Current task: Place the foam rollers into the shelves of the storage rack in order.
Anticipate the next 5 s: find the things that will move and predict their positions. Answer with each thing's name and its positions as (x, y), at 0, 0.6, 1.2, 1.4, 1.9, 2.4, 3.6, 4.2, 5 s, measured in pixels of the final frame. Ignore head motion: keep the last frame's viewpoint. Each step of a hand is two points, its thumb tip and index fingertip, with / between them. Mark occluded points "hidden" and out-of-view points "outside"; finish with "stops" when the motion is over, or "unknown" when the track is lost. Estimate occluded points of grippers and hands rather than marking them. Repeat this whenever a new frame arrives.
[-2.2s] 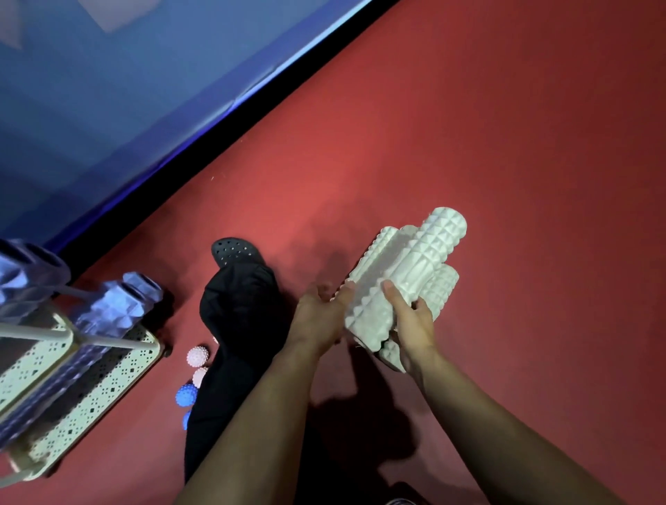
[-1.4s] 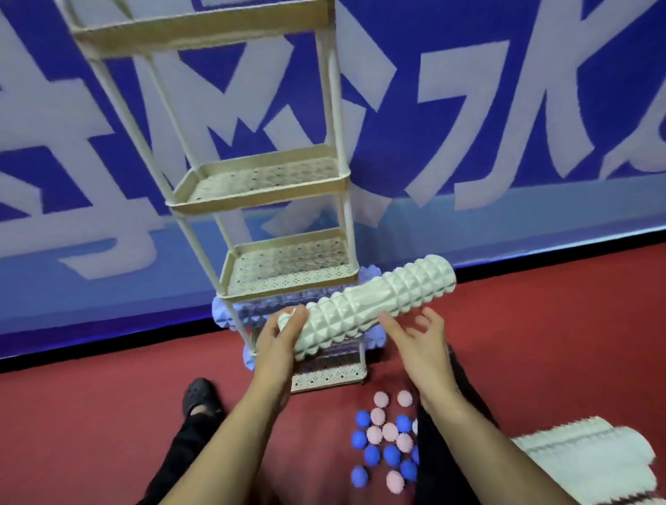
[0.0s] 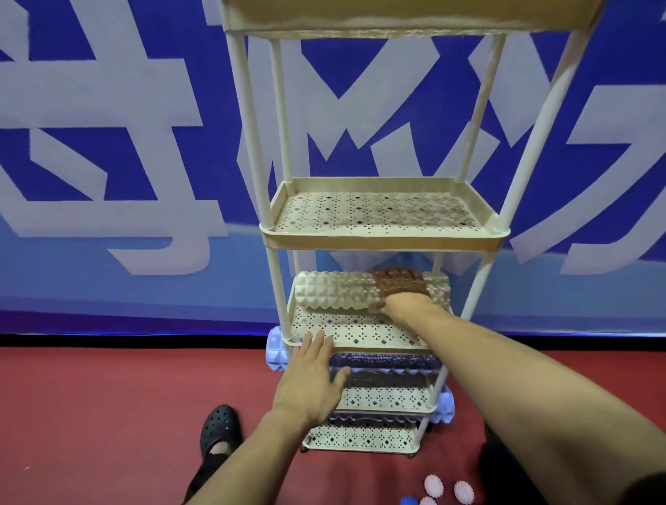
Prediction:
white foam roller: outside outside outside outside outside outside (404, 391) (391, 315) (368, 322)
left hand: (347, 360)/(330, 327) (353, 377)/(331, 333) outside outside outside outside (291, 346)/(303, 373) (300, 344)/(291, 333) (336, 374)/(322, 346)
right hand: (373, 309)/(375, 276) (392, 299)/(401, 295) outside outside outside outside (393, 428)/(391, 351) (366, 338)/(387, 296) (369, 328)/(376, 297)

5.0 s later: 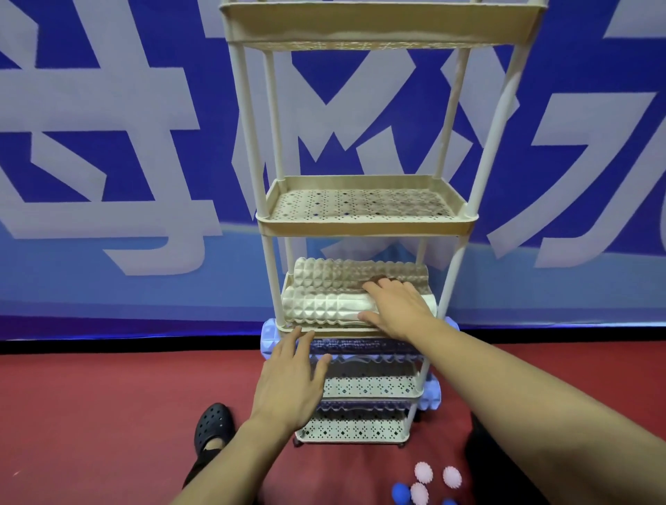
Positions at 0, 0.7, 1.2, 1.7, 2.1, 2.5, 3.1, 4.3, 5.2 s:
white foam roller: outside outside outside outside outside outside (445, 354) (354, 266) (358, 273)
left hand: (327, 351)/(313, 328) outside/(622, 478) outside outside outside outside/(638, 464) (345, 347)/(359, 358) (322, 336)/(307, 312) (468, 390)/(436, 359)
right hand: (356, 312)/(363, 285) outside outside outside outside outside (427, 395)/(421, 419) (339, 285)/(344, 244) (474, 380)/(472, 352)

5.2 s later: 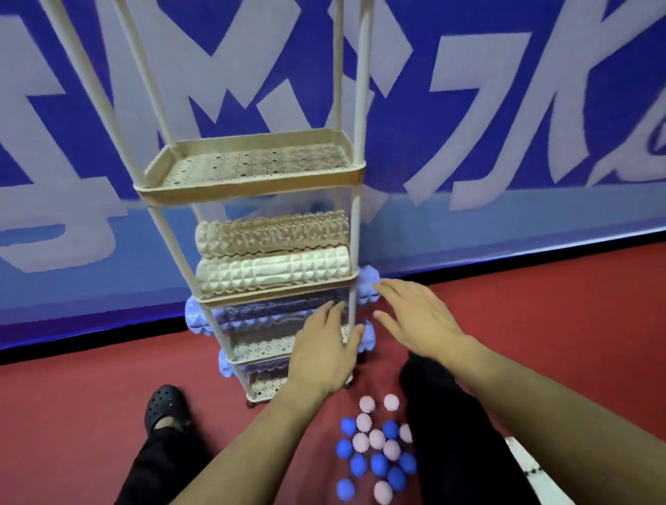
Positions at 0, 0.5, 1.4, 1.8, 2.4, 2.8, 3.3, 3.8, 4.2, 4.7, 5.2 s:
white foam roller: (583, 476) (583, 476) (570, 485) (587, 474) (505, 317) (335, 294) (256, 301) (253, 192) (248, 125) (246, 151) (239, 152)
left hand: (363, 324)/(343, 303) (559, 426)/(528, 400) (571, 400)/(546, 384) (570, 398)/(542, 386) (457, 311)/(447, 329) (241, 278)/(244, 290) (143, 291)/(162, 296) (92, 205)/(117, 206) (160, 194)/(155, 183) (191, 219)/(173, 202) (343, 283)/(322, 257)
right hand: (377, 315)/(377, 291) (551, 445)/(557, 427) (544, 461)/(564, 500) (567, 450)/(562, 466) (493, 316)/(475, 312) (344, 309)/(367, 322) (270, 339)/(264, 260) (244, 226)/(256, 159) (234, 152)/(251, 100) (241, 168)/(241, 123) (386, 263)/(384, 237)

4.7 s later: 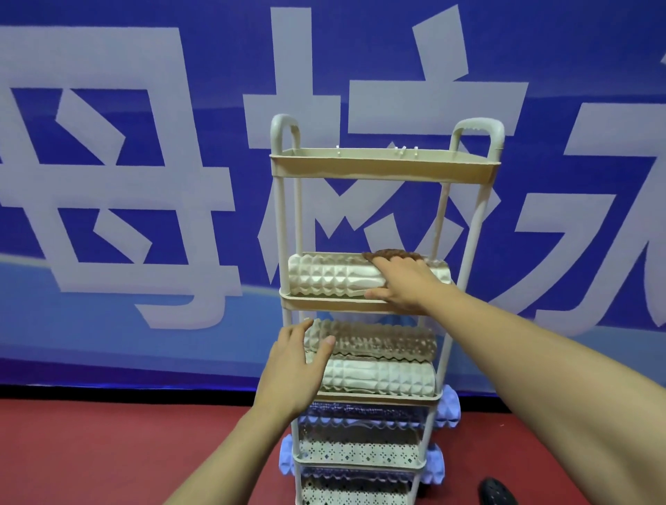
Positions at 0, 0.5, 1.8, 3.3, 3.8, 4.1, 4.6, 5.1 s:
white foam roller: hidden hidden outside (428, 378) (379, 315) (388, 259) (372, 225) (367, 253)
left hand: (330, 334)/(312, 313) (448, 416)/(422, 381) outside (397, 428)/(367, 360) (354, 353)/(335, 286) (352, 294)/(316, 239) (361, 309)/(332, 254) (363, 312)/(333, 258)
right hand: (363, 290)/(366, 254) (488, 403)/(484, 373) outside (475, 372)/(459, 421) (411, 348)/(404, 274) (400, 282)/(424, 242) (376, 245)/(392, 209) (382, 251)/(380, 241)

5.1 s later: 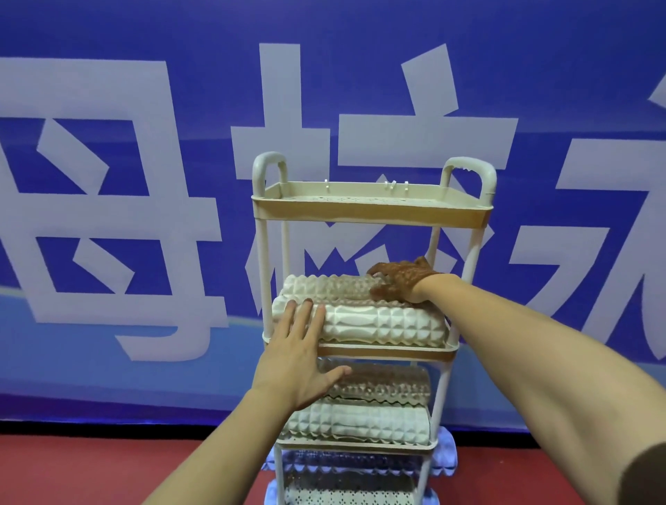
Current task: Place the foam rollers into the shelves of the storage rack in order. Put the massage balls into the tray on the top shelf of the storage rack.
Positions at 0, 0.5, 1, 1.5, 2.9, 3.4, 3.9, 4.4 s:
left hand: (351, 361)/(320, 300) (350, 360)/(320, 303) outside outside outside outside outside outside
right hand: (372, 289)/(371, 277) (370, 292)/(369, 282) outside outside outside outside outside outside

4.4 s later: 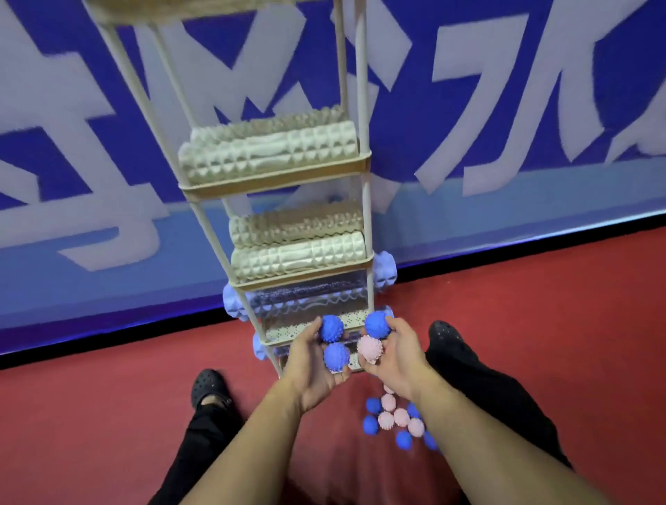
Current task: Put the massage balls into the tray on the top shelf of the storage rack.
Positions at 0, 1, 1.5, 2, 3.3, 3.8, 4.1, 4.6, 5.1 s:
blue spiky massage ball: (331, 328) outside outside outside hidden hidden hidden hidden hidden
blue spiky massage ball: (378, 324) outside outside outside hidden hidden hidden hidden hidden
pink spiky massage ball: (369, 349) hidden hidden outside hidden hidden hidden hidden hidden
blue spiky massage ball: (370, 425) (370, 425) (370, 425) (370, 425) (370, 425) (369, 427) (365, 420) (365, 429) (366, 440)
pink spiky massage ball: (386, 420) (386, 420) (386, 420) (386, 420) (386, 420) (386, 420) (386, 420) (384, 418) (371, 423)
left hand: (327, 321)/(346, 335) outside outside outside (373, 429)/(366, 415) (375, 434)/(364, 421) (371, 419)/(368, 419) (390, 415)/(386, 425) (376, 419)/(371, 427)
right hand: (382, 321)/(367, 328) outside outside outside (393, 435)/(401, 415) (395, 443)/(402, 431) (401, 429)/(409, 419) (393, 418)/(399, 406) (391, 422)/(397, 413)

